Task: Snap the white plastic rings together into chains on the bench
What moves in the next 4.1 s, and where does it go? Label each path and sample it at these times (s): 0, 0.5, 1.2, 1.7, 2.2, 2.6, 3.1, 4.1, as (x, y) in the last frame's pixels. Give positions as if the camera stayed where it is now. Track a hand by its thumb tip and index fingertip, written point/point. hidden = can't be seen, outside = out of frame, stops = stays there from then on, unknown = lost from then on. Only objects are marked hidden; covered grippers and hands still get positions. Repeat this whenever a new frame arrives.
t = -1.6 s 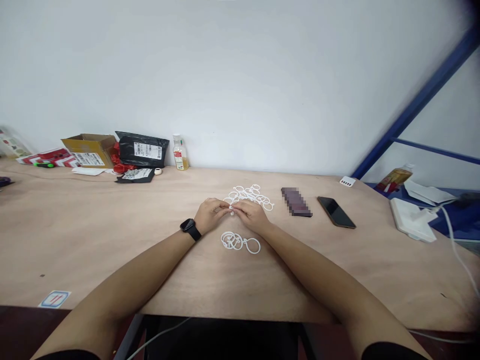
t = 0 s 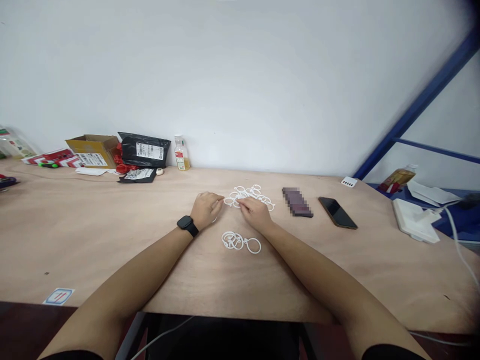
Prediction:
white plastic ring: (222, 214) (210, 217) (233, 210) (234, 207) (233, 211) (233, 207) hidden hidden
small bunch of white plastic rings: (240, 242) (240, 242) (240, 242) (240, 242) (240, 242) (240, 242) (244, 244) (227, 219)
left hand: (222, 202)/(224, 200) (210, 211)/(210, 213) (230, 208)/(230, 205) (230, 207)/(234, 205) (233, 210)/(233, 210) (231, 208)/(233, 206) (250, 257)/(253, 247) (236, 219)/(235, 203)
right hand: (241, 204)/(234, 201) (238, 208)/(233, 206) (231, 216)/(229, 203) (234, 209)/(232, 203) (236, 208)/(233, 210) (236, 208)/(231, 205) (243, 202)/(239, 197) (239, 207)/(233, 204)

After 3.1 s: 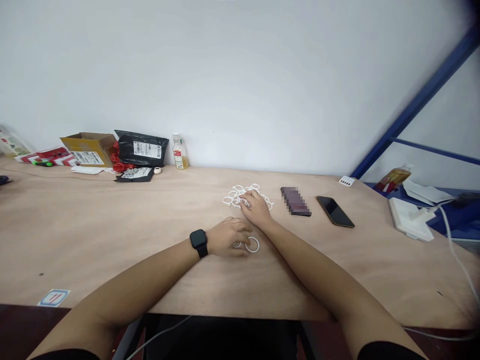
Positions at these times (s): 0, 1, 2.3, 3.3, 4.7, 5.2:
small bunch of white plastic rings: (243, 243) (226, 219) (223, 222) (224, 218) (223, 222) (224, 222)
left hand: (249, 256)/(252, 247) (235, 218)/(234, 203) (232, 208)/(232, 206) (235, 224)/(235, 208) (231, 209)/(234, 206) (231, 211)/(233, 209)
right hand: (242, 202)/(238, 197) (238, 207)/(232, 204) (235, 208)/(230, 207) (238, 204)/(235, 205) (238, 206)/(235, 202) (238, 205)/(233, 201)

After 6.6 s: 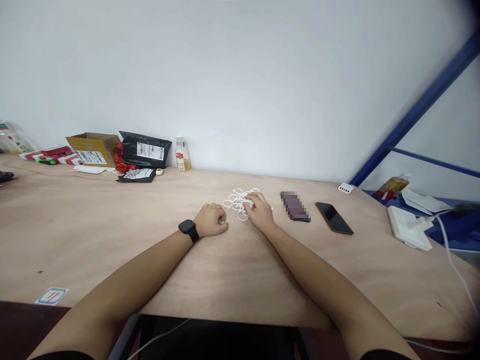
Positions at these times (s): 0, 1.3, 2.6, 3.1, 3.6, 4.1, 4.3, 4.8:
white plastic ring: hidden hidden hidden (221, 213) (229, 217) (230, 232) (229, 230) (232, 212)
left hand: (227, 223)/(223, 222) (232, 214)/(233, 215) (227, 212)/(229, 208) (221, 214)/(226, 209) (230, 208)/(231, 211) (227, 208)/(229, 207) (228, 208)/(229, 209) (230, 212)/(231, 211)
right hand: (246, 202)/(244, 198) (235, 213)/(232, 215) (241, 205)/(234, 202) (236, 212)/(231, 210) (232, 215)/(228, 215) (227, 232)/(222, 225) (227, 231)/(223, 231) (234, 211)/(229, 209)

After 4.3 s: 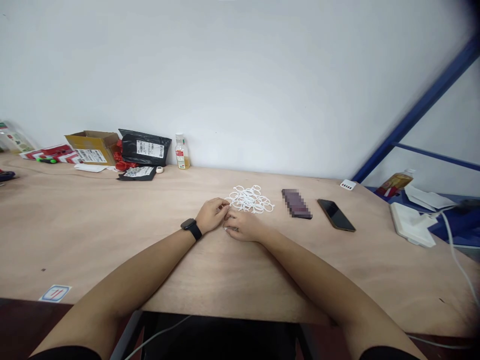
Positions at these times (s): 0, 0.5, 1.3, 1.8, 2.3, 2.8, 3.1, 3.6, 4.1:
white plastic ring: (230, 228) (233, 210) hidden hidden hidden hidden hidden hidden hidden
left hand: (228, 206)/(230, 207) (231, 210)/(232, 209) (231, 211)/(232, 208) (233, 219)/(232, 216) (232, 220)/(233, 216) (233, 214)/(233, 213) stops
right hand: (228, 229)/(225, 229) (235, 209)/(230, 207) (246, 199)/(242, 198) (242, 205)/(239, 201) (240, 209)/(234, 205) (240, 204)/(237, 203) (243, 202)/(239, 201) (239, 207)/(235, 206) (237, 210)/(231, 208)

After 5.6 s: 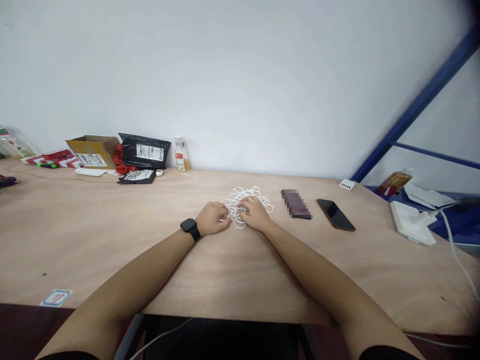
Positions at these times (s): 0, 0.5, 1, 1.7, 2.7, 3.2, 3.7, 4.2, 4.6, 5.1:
white plastic ring: (222, 219) (215, 228) (205, 241) stops
white plastic ring: hidden (243, 204) (234, 205) (232, 215) (225, 226) (218, 245) stops
left hand: (231, 220)/(224, 221) (235, 232)/(221, 230) (231, 211)/(229, 208) (233, 217)/(232, 216) (232, 226)/(225, 230) (237, 233)/(226, 234) (235, 225)/(230, 227) (236, 217)/(232, 217) (231, 210)/(233, 209) (226, 215)/(230, 214)
right hand: (242, 211)/(237, 208) (243, 204)/(240, 204) (240, 205)/(236, 198) (237, 215)/(232, 214) (244, 212)/(238, 208) (241, 213)/(237, 211) (243, 213)/(236, 211) (242, 206)/(237, 205) (234, 211)/(230, 210) (232, 215)/(228, 215)

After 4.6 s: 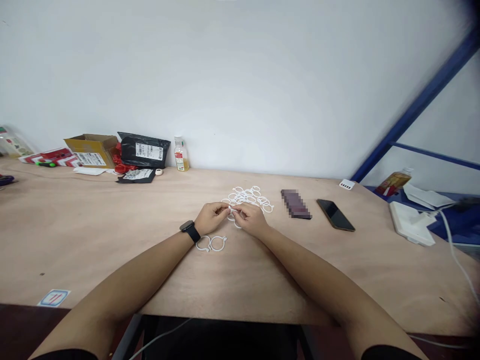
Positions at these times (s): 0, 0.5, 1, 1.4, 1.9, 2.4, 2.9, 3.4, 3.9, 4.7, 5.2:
white plastic ring: (231, 212) (228, 215) (227, 217) (226, 219) (225, 234) (225, 239) stops
white plastic ring: (239, 223) hidden hidden hidden (239, 221) (237, 217) (233, 215) (234, 220) (231, 217) (222, 227) (212, 236)
left hand: (231, 210)/(233, 209) (226, 214)/(230, 214) (223, 214)/(228, 214) (223, 214)/(228, 217) (226, 227)/(230, 228) (238, 246)/(229, 232) (231, 215)/(231, 216) (233, 220)/(232, 221) (228, 214)/(232, 215) (233, 225)/(231, 229) (234, 218)/(235, 208)
right hand: (234, 211)/(230, 210) (232, 215)/(228, 214) (229, 217)/(227, 217) (226, 221)/(226, 220) (244, 217)/(236, 214) (241, 213)/(234, 211) (235, 212)/(230, 207) (237, 218)/(233, 217) (240, 211)/(233, 204) (240, 210)/(231, 203) (237, 216)/(231, 214)

